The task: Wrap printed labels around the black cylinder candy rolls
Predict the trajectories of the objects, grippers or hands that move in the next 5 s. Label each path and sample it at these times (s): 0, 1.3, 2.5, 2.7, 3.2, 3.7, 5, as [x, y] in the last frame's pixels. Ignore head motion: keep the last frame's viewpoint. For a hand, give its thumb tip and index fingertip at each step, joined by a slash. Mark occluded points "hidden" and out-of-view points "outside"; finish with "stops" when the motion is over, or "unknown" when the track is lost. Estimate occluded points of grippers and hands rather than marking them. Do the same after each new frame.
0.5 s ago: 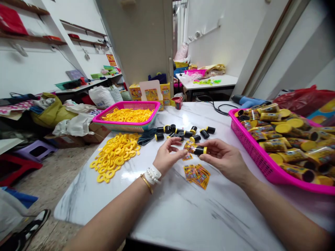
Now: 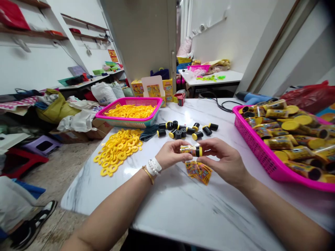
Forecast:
black candy roll with yellow cap: [194, 151] [191, 153] [192, 160] [192, 157] [191, 164] hidden hidden
printed yellow label: [187, 150] [188, 152] [190, 160] [190, 156] [190, 163] hidden hidden
printed yellow label: hidden hidden hidden hidden hidden [187, 155] [194, 151]
left hand: [195, 161]/[193, 150] [196, 155]/[196, 152] [191, 150]/[192, 157] [191, 147]/[195, 157] [194, 151]/[193, 160] [188, 149]/[187, 156] [191, 148]/[189, 154]
right hand: [197, 159]/[198, 144] [193, 158]/[195, 153] [196, 161]/[196, 153] [198, 160]/[198, 155] [197, 165]/[196, 162] outside [191, 151]/[193, 156]

